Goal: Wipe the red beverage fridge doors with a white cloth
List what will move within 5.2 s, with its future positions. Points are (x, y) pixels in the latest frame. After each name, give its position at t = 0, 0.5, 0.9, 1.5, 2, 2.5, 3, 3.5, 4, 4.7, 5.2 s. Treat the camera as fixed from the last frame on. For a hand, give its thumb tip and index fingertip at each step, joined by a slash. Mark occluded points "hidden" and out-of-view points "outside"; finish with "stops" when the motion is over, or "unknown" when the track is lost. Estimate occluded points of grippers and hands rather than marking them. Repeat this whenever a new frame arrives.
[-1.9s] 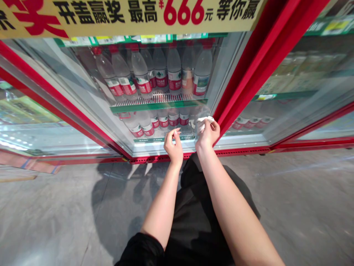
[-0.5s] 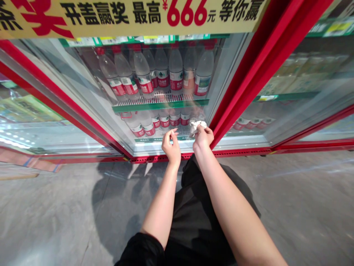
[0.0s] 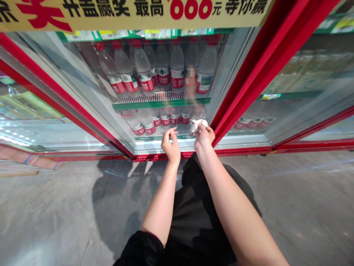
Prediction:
crumpled white cloth: (198, 126) (197, 125) (195, 124) (192, 124) (195, 120) (191, 119) (184, 118) (182, 122) (179, 124) (178, 124) (171, 124)
left hand: (171, 131)/(175, 130) (170, 131)/(174, 130) (168, 131)/(173, 130) (168, 132)/(172, 130) (168, 131)/(173, 130) (168, 131)/(173, 130) (167, 131)/(172, 130) (166, 131)/(171, 130) (166, 131)/(170, 130) (169, 129)/(171, 130) (169, 125)/(163, 123)

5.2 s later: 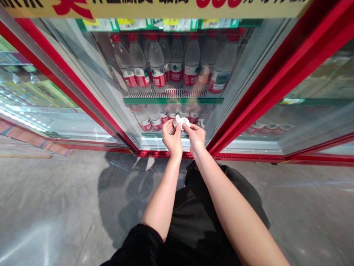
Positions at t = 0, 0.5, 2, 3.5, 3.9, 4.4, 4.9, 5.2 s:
crumpled white cloth: (181, 122) (178, 120) (170, 125) (140, 117) (147, 121) (138, 124) (122, 124) (114, 116)
left hand: (179, 123)/(172, 121) (180, 126)/(181, 121) (167, 128)/(167, 126) (137, 121)/(134, 118) (142, 124)/(141, 121) (134, 128)/(132, 126) (120, 127)/(117, 124) (110, 120)/(107, 116)
right hand: (182, 122)/(184, 124) (184, 124)/(183, 126) (191, 122)/(186, 121) (164, 126)/(159, 122) (158, 130)/(154, 123) (152, 132)/(147, 125) (149, 134)/(144, 126) (148, 136)/(143, 127)

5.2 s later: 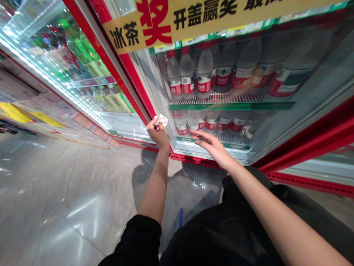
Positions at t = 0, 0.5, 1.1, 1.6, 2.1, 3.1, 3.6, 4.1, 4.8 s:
crumpled white cloth: (162, 120) (160, 124) (167, 128) (172, 134) (178, 136) (177, 132) (184, 133) (187, 136) (169, 134)
left hand: (159, 124)/(157, 120) (158, 128)/(156, 125) (164, 133)/(163, 129) (170, 136)/(168, 133) (175, 138)/(174, 135) (176, 135)/(173, 132) (184, 136)/(178, 133) (186, 137)/(182, 137) (169, 135)/(165, 134)
right hand: (195, 142)/(190, 132) (194, 144)/(188, 135) (195, 144)/(189, 136) (197, 143)/(192, 138) (200, 142)/(194, 138) (206, 141)/(198, 138) stops

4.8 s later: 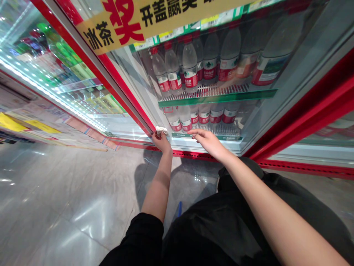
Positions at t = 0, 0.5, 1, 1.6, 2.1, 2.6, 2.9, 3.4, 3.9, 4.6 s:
crumpled white cloth: (161, 131) (164, 129) (180, 132) (188, 134) (188, 133) (192, 131) (202, 136) (205, 135) (211, 133) (222, 137)
left hand: (161, 132)/(157, 132) (164, 131)/(160, 131) (178, 133)/(174, 133) (186, 134)/(183, 134) (188, 136)/(185, 134) (192, 133)/(190, 131) (201, 137)/(199, 137) (204, 136)/(202, 135) (211, 135)/(208, 134) (221, 138)/(220, 137)
right hand: (193, 136)/(186, 134) (192, 136)/(186, 135) (199, 135)/(193, 134) (206, 134)/(200, 132) (214, 133)/(207, 132) (226, 137)/(219, 136) (223, 138)/(217, 137) (237, 145)/(230, 144) (254, 141)/(245, 139) (270, 145)/(260, 142)

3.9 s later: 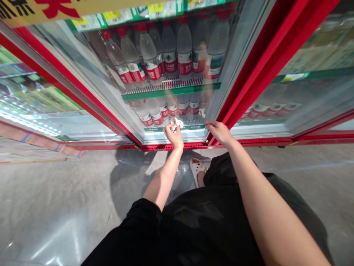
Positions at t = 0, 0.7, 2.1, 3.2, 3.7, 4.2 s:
crumpled white cloth: (178, 123) (187, 126) (199, 115) (207, 117) (212, 118) (209, 126)
left hand: (178, 125)/(175, 125) (186, 127)/(185, 126) (195, 119)/(197, 116) (203, 120)/(208, 118) (208, 121)/(214, 119) (207, 127)/(212, 126)
right hand: (209, 126)/(204, 125) (220, 127)/(214, 126) (217, 128)/(211, 128) (219, 128)/(213, 129) (227, 128)/(218, 127) (226, 129)/(218, 129)

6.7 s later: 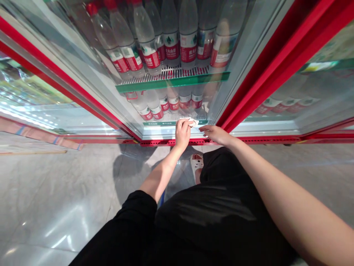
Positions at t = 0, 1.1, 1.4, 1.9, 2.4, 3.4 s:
crumpled white cloth: (191, 122) (168, 125) (168, 126) (152, 123) (146, 124) (146, 125)
left hand: (188, 126)/(192, 124) (165, 127)/(168, 125) (165, 128)/(170, 128) (150, 125)/(152, 123) (144, 127)/(147, 125) (141, 129)/(145, 126)
right hand: (203, 132)/(197, 131) (182, 134)/(176, 128) (180, 135)/(175, 128) (181, 133)/(178, 128) (178, 126)/(176, 125) (169, 124)/(168, 123)

